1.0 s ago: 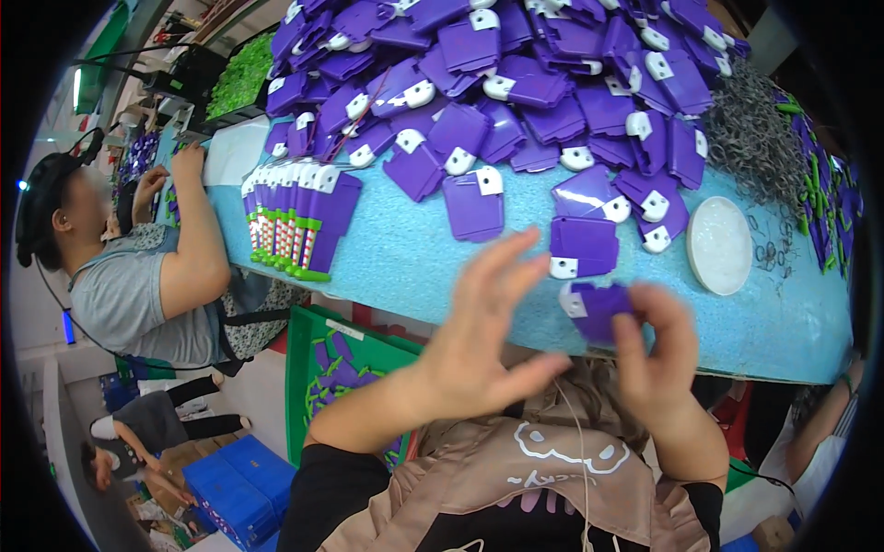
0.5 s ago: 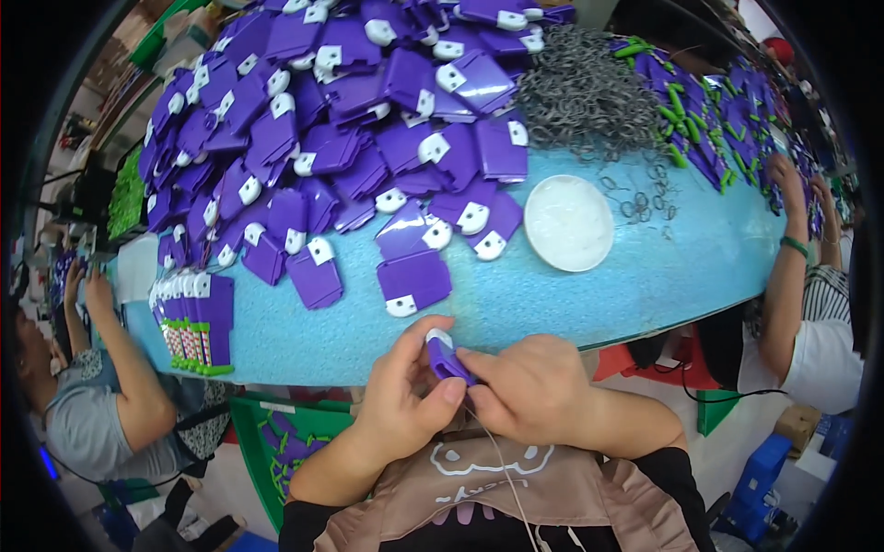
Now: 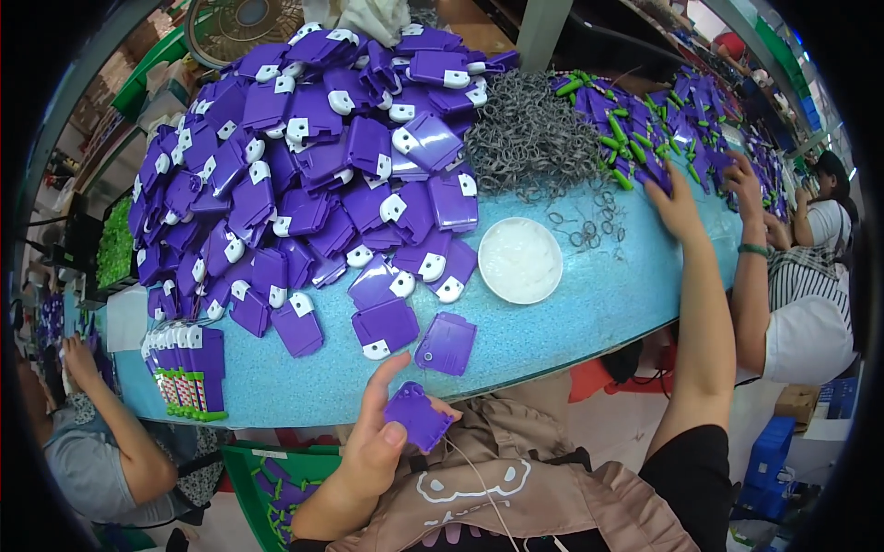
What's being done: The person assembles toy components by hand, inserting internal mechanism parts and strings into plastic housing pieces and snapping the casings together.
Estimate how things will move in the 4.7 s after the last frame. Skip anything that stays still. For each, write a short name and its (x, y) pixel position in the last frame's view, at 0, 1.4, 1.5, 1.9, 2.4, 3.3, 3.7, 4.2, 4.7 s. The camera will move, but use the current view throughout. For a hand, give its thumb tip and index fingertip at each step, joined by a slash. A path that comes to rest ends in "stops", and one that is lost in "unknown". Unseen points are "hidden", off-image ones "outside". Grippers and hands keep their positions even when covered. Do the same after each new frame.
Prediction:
purple housing half with white cap: (417, 417) (507, 503) (510, 485) (482, 410) (479, 414) (465, 435) (426, 405) (434, 386) (440, 415)
purple toy insert with striped edge: (659, 175) (455, 506) (458, 496) (452, 450) (453, 451) (423, 468) (406, 447) (416, 428) hidden
thin red string: hidden (461, 431) (465, 390) (488, 412) (484, 403) (496, 429) (406, 363) (402, 324) hidden
left hand: (393, 425)/(395, 352) (489, 533)/(520, 502) (490, 509)/(508, 476) (480, 455)/(479, 420) (484, 457)/(478, 419) (463, 482)/(480, 464) (440, 445)/(439, 401) (435, 430)/(425, 380) (441, 441)/(441, 404)
right hand: (653, 187)/(664, 165) (467, 347)/(452, 339) (480, 334)/(469, 325) (495, 398)/(506, 393) (489, 394)/(495, 390) (494, 357)/(477, 334) (494, 367)/(501, 309) (441, 406)/(436, 385) (447, 433)/(443, 338)

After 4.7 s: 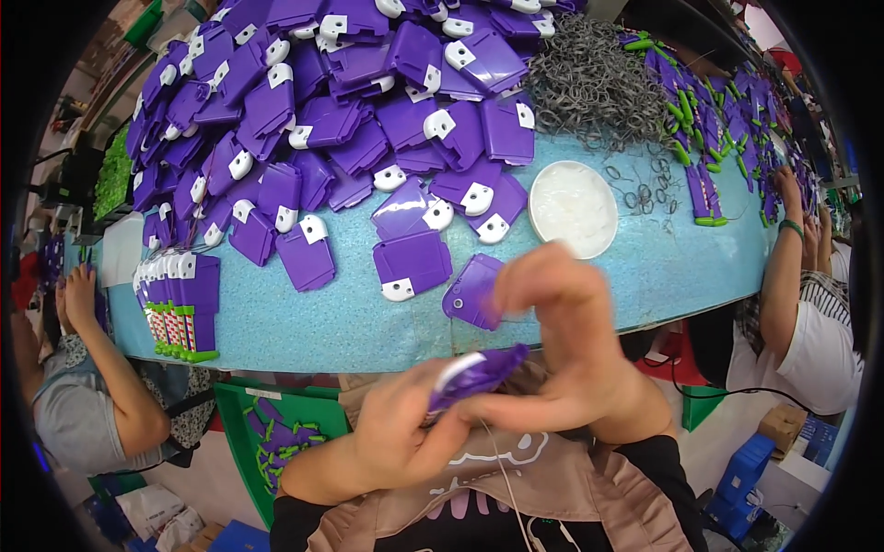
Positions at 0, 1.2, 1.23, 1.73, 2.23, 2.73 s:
purple housing half with white cap: (470, 375) (496, 349) (494, 350) (488, 370) (506, 385) (491, 356)
purple toy insert with striped edge: hidden (459, 389) (460, 390) (459, 400) (459, 416) (450, 400)
thin red string: hidden hidden hidden (477, 283) (485, 389) hidden
small metal spring: hidden (524, 331) (513, 334) (481, 338) hidden hidden
left hand: (465, 405)/(473, 362) (486, 396)/(498, 367) (485, 396)/(497, 367) (483, 404)/(496, 379) (492, 421)/(502, 397) (483, 401)/(484, 380)
right hand: (481, 401)/(502, 285) (532, 343)/(546, 325) (527, 344)/(542, 326) (508, 349)/(514, 326) (524, 370)/(507, 299) (466, 377)/(458, 308)

